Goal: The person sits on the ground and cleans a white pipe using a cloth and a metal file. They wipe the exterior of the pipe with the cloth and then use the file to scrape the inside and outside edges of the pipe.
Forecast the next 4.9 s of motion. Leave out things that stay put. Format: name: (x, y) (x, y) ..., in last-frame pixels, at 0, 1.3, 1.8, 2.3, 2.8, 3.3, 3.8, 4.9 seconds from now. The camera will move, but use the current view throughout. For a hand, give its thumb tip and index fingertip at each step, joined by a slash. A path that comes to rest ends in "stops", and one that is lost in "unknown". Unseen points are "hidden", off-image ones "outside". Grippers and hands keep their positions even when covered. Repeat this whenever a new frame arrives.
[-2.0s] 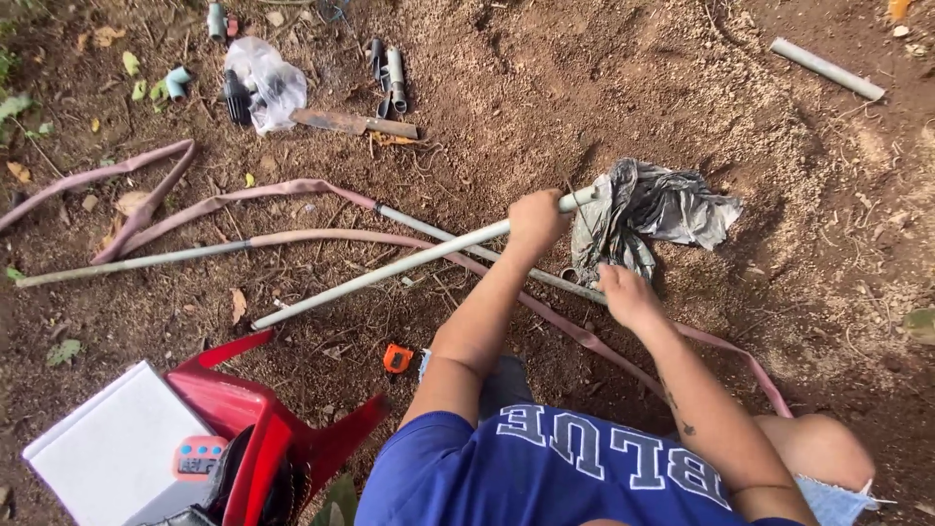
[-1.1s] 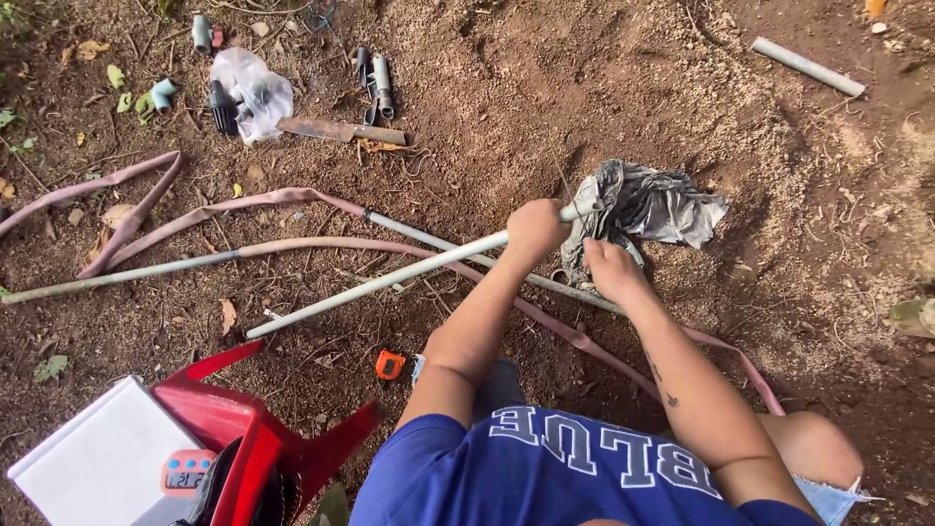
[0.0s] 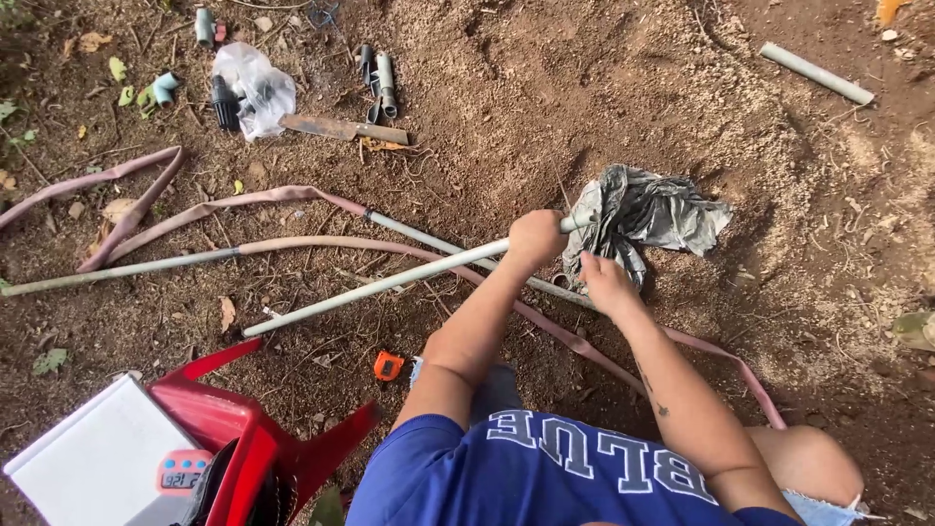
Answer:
thin metal saw blade: (570, 207) (578, 230) (579, 209) (578, 206) (581, 205) (579, 200) (575, 191) (573, 210)
left hand: (562, 240)/(558, 231) (557, 234)/(554, 227) (570, 248)/(569, 233) (565, 245)/(569, 234) (575, 244)/(573, 235) (570, 234)/(569, 227) (572, 226)/(574, 212) (563, 241)/(561, 234)
right hand: (582, 252)/(576, 283) (597, 271)/(592, 297) (595, 250)/(589, 278) (593, 249)/(586, 279) (595, 249)/(590, 277) (596, 243)/(589, 273) (591, 233)/(589, 244) (589, 251)/(580, 278)

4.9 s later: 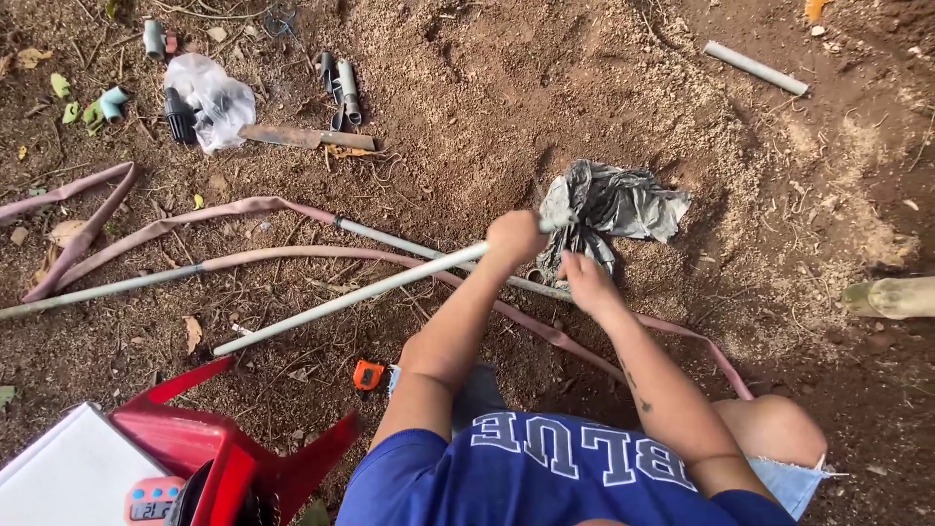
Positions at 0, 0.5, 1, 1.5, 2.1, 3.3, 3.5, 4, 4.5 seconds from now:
long white pipe: (394, 282) (386, 277) (398, 274) (395, 276) (407, 275) (421, 274) (409, 275) (414, 280) (409, 273)
thin metal saw blade: (546, 209) (548, 228) (551, 229) (549, 213) (549, 196) (563, 199) (564, 220) (560, 211) (554, 196)
left hand: (538, 239)/(536, 233) (527, 225)/(523, 217) (535, 226)/(529, 219) (536, 227)/(533, 220) (546, 232)/(541, 224) (557, 231)/(555, 226) (552, 229)/(546, 221) (555, 240)/(551, 233) (551, 229)/(545, 222)
right hand: (563, 248)/(556, 275) (569, 272)/(567, 299) (574, 272)/(573, 304) (571, 250)/(567, 281) (568, 239)/(568, 272) (582, 240)/(580, 270) (584, 261)/(583, 293) (582, 255)/(579, 286) (576, 238)/(572, 263)

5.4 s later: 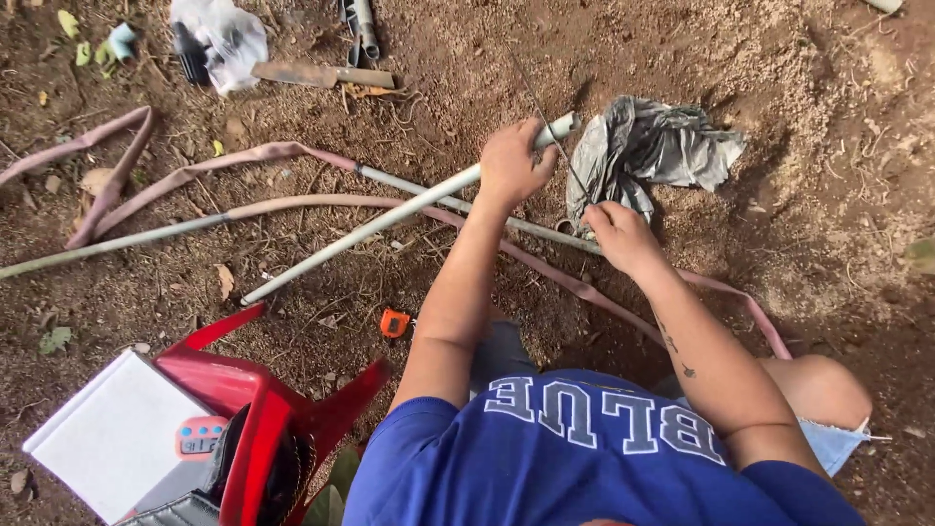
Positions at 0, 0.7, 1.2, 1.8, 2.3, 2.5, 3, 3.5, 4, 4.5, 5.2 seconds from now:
long white pipe: (411, 207) (407, 215) (413, 222) (415, 227) (418, 232) (408, 232) (430, 240) (408, 233) (412, 239) (435, 237) (435, 236)
thin metal saw blade: (562, 153) (563, 163) (570, 173) (573, 166) (575, 158) (571, 176) (582, 154) (569, 182) (571, 175) (591, 153) (585, 146)
left hand: (554, 146)/(543, 135) (548, 157)/(543, 144) (553, 172)/(550, 155) (566, 181)/(558, 172) (567, 187)/(562, 181) (558, 183)/(552, 176) (583, 202)/(579, 193) (549, 182)/(548, 174) (554, 192)/(553, 180) (584, 202)/(580, 193) (586, 201)/(581, 192)
right hand: (583, 205)/(586, 219) (585, 211)/(575, 234) (589, 220)/(583, 234) (593, 214)/(582, 226) (591, 204)/(582, 228) (589, 221)/(583, 244) (595, 204)/(588, 232) (587, 233)/(584, 260) (589, 222)/(586, 254) (598, 206)/(598, 239) (602, 196)/(600, 233)

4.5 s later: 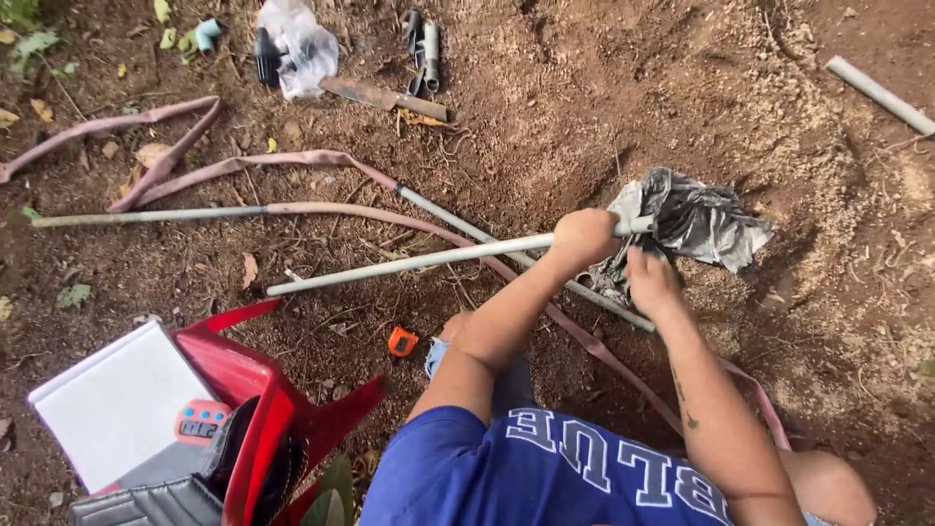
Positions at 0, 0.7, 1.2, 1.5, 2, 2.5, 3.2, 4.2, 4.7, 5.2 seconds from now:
long white pipe: (462, 254) (461, 253) (447, 241) (463, 247) (447, 238) (444, 243) (450, 246) (458, 245) (454, 247) (438, 242)
thin metal saw blade: (625, 199) (622, 191) (611, 217) (625, 192) (617, 220) (603, 208) (612, 203) (618, 196) (616, 201) (598, 216)
left hand: (611, 244)/(607, 234) (613, 243)/(609, 234) (593, 217)/(592, 209) (613, 233)/(609, 227) (596, 217)/(595, 210) (588, 217)/(586, 209) (598, 224)/(591, 212) (602, 231)/(597, 222) (599, 227)/(595, 217) (578, 215)/(573, 205)
right hand: (625, 249)/(619, 281) (632, 240)/(623, 275) (625, 265)/(618, 298) (633, 243)/(624, 275) (636, 267)/(627, 299) (623, 259)/(615, 289) (629, 255)/(616, 279) (628, 242)/(618, 270) (626, 247)/(616, 279) (611, 263)/(603, 293)

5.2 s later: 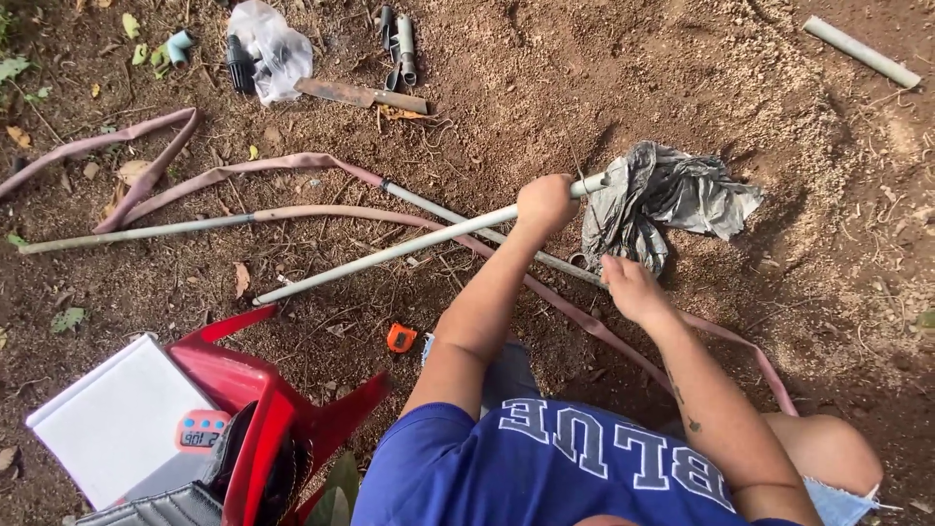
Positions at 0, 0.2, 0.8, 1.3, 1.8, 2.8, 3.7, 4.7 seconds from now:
long white pipe: (432, 240) (461, 237) (445, 240) (440, 244) (432, 240) (446, 250) stops
thin metal saw blade: (592, 206) (614, 179) (607, 192) (600, 187) (592, 204) (606, 187) (612, 201) (609, 216)
left hand: (572, 206)/(567, 196) (603, 213)/(599, 205) (593, 211)/(590, 198) (588, 211)/(589, 198) (576, 206)/(575, 196) (596, 219)/(596, 208) stops
right hand: (606, 254)/(600, 284) (627, 224)/(621, 254) (620, 237)/(613, 267) (612, 236)/(604, 271) (609, 250)/(600, 280) (620, 234)/(611, 266) (623, 247)/(617, 278) (624, 266)/(617, 299)

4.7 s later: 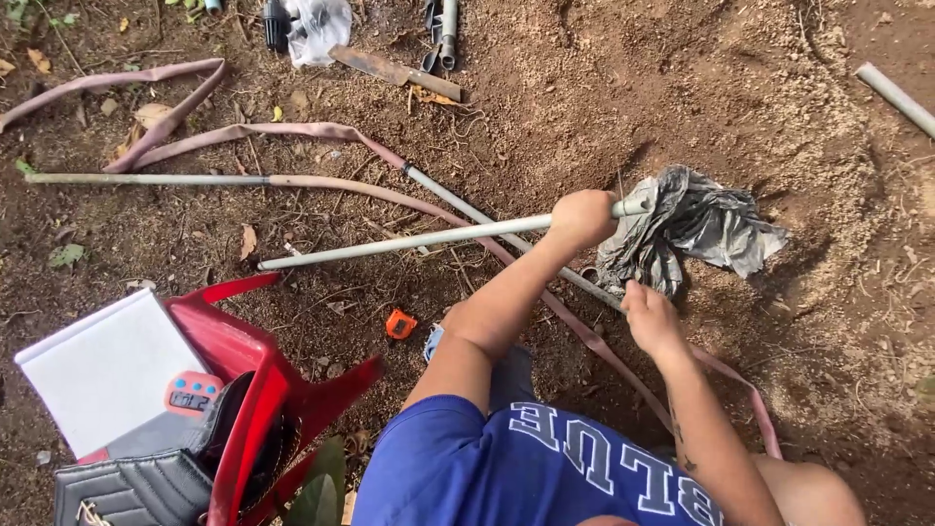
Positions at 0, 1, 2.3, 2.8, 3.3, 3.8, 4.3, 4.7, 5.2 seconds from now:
long white pipe: (454, 235) (460, 243) (453, 232) (457, 229) (458, 228) (456, 239) (475, 248) (477, 247) (464, 238)
thin metal saw blade: (625, 228) (631, 207) (625, 226) (625, 224) (632, 227) (631, 235) (649, 207) (647, 197) (635, 239)
left hand: (610, 226)/(606, 218) (615, 238)/(612, 230) (604, 213)/(602, 206) (604, 216)/(604, 205) (609, 212)/(605, 204) (608, 227)/(604, 220) (626, 250)/(626, 242) (624, 249)/(624, 239) (615, 231)/(612, 224)
right hand: (634, 279)/(621, 311) (636, 257)/(626, 288) (641, 276)/(629, 308) (640, 273)/(623, 293) (643, 278)/(629, 301) (641, 287)/(627, 312) (655, 257)/(639, 282) (653, 245)/(638, 274) (647, 287)/(635, 317)

